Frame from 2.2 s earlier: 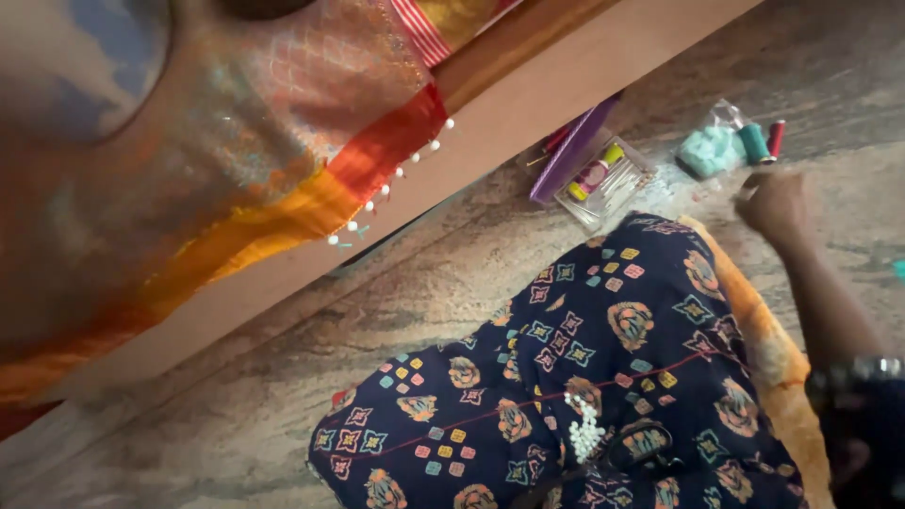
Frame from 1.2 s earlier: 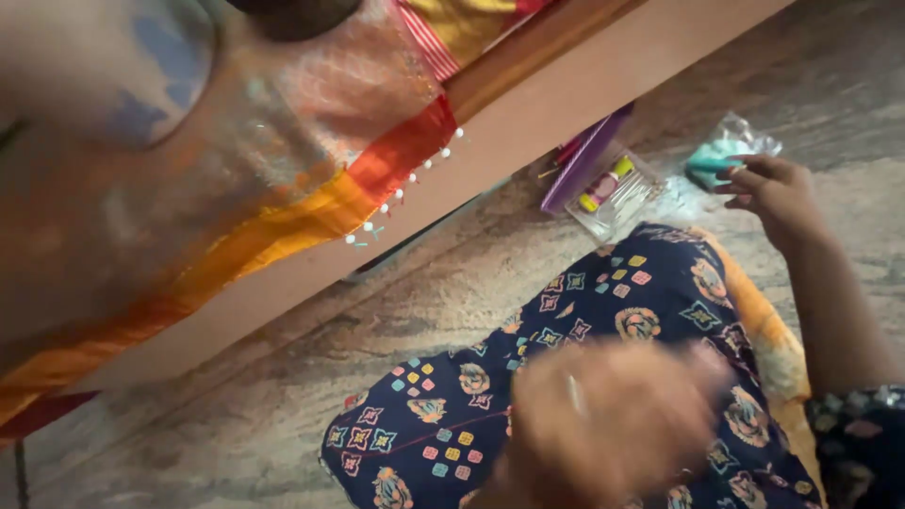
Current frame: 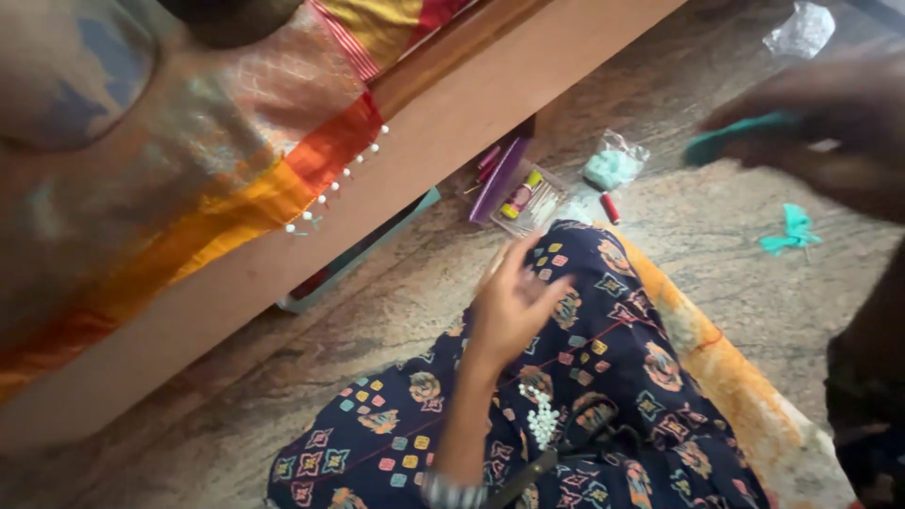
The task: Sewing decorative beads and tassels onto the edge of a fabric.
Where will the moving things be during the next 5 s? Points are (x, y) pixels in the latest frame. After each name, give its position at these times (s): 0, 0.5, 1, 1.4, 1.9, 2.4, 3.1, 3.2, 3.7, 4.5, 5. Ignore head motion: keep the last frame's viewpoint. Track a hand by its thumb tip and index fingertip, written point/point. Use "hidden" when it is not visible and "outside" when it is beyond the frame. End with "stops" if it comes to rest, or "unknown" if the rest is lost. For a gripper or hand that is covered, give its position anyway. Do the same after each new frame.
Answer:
teal thread spool: (735, 137) (837, 113) outside (648, 201) (448, 364) (444, 435) (440, 472) (453, 451) (596, 314) (467, 431) (579, 325)
left hand: (571, 285)/(547, 230) (572, 149)/(586, 156) (565, 156)/(554, 148) (579, 258)/(562, 213) (464, 358)/(434, 317) (493, 401)/(448, 357) (423, 399)/(401, 377) (376, 422)/(363, 411) outside (478, 374)/(486, 369) outside
right hand: (730, 154)/(707, 129) (814, 139)/(804, 121) (894, 196)/outside (638, 232)/(626, 215) (496, 314)/(491, 322) (497, 348)/(490, 349) (493, 367)/(479, 358) (502, 339)/(487, 336) (626, 250)/(618, 243) (495, 317)/(489, 324) (599, 270)/(588, 263)

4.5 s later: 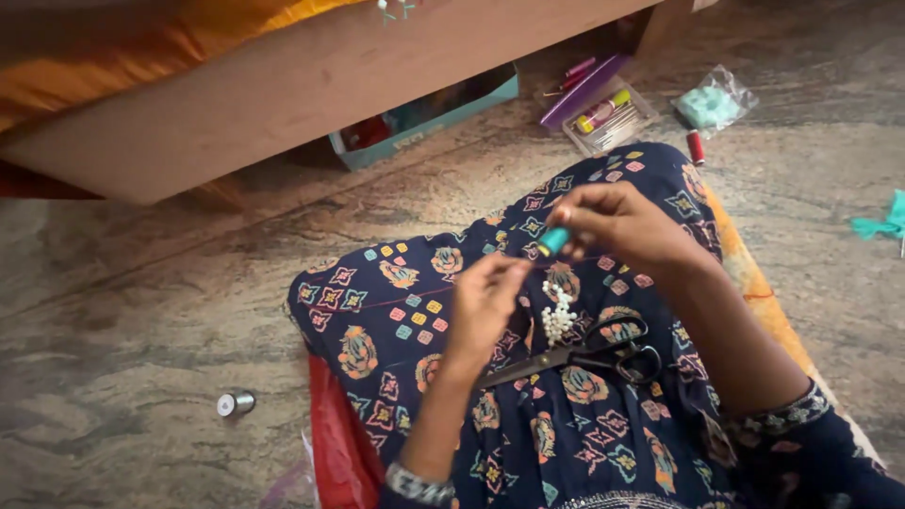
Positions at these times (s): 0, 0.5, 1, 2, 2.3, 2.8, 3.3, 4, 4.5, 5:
teal thread spool: (554, 240) (679, 208) (600, 221) (700, 212) (605, 242) (611, 235) (690, 205) (741, 236) (788, 265) (841, 300)
strand of teal thread: hidden hidden hidden hidden hidden hidden hidden hidden (580, 308) (470, 339)
left hand: (523, 270)/(531, 269) (246, 404)/(243, 403) (408, 265)/(392, 239) unknown
right hand: (562, 216)/(552, 223) (679, 215)/(668, 205) (596, 220)/(586, 215) (695, 219)/(683, 209) (596, 255)/(585, 246) (615, 243)/(603, 233) (689, 213)/(680, 204) (744, 246)/(730, 235) (801, 317)/(804, 311) (576, 333)/(569, 346)

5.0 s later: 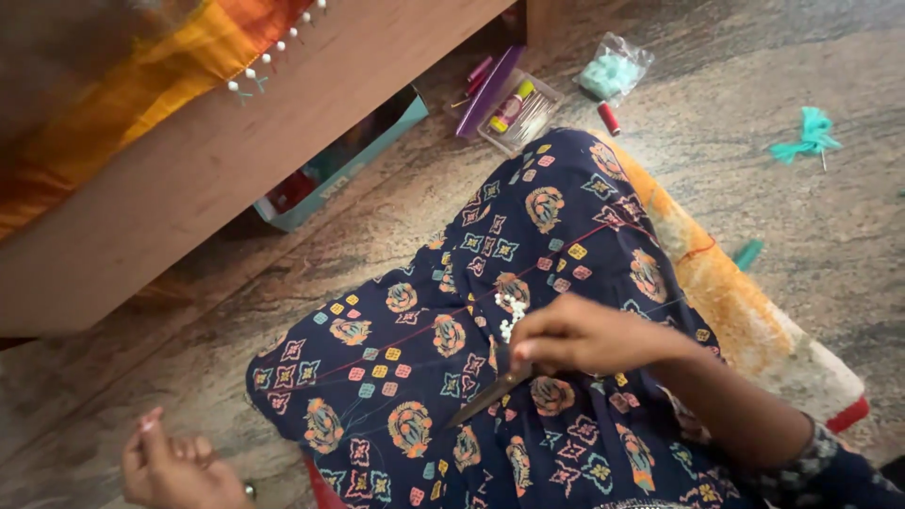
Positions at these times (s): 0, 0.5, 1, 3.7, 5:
strand of teal thread: (424, 385) (425, 312) (460, 299) (423, 427) (488, 328)
left hand: (151, 419)/(159, 417) (324, 335)/(312, 326) (455, 300)/(455, 296) outside (450, 348)/(465, 330)
right hand: (518, 355)/(518, 366) (484, 264)/(471, 281) (460, 305)/(433, 288) (526, 318)/(526, 329) (522, 293)/(513, 301)

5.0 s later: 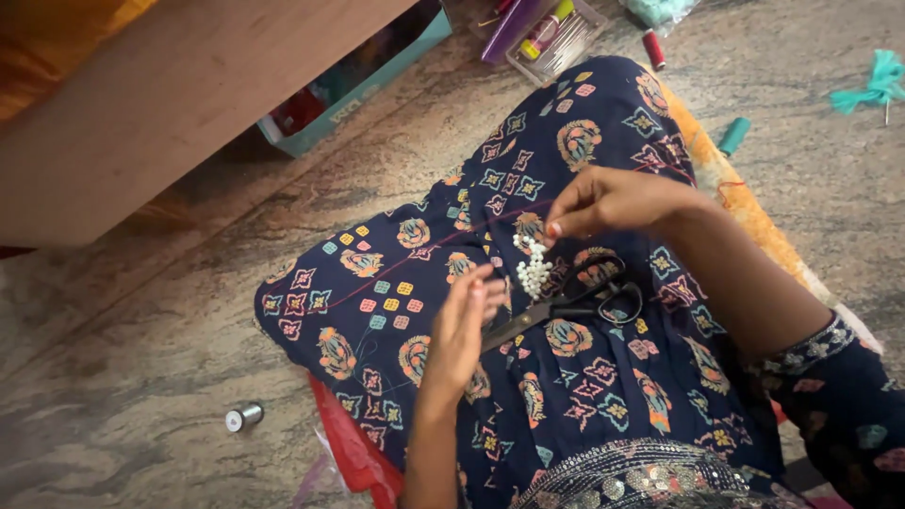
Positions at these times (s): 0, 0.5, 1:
strand of teal thread: (516, 269) (514, 280) (456, 286)
left hand: (475, 285)/(491, 269) (484, 332)/(499, 345) (260, 400)/(262, 400)
right hand: (557, 234)/(545, 243) (564, 222)/(558, 233) (591, 220)/(580, 228)

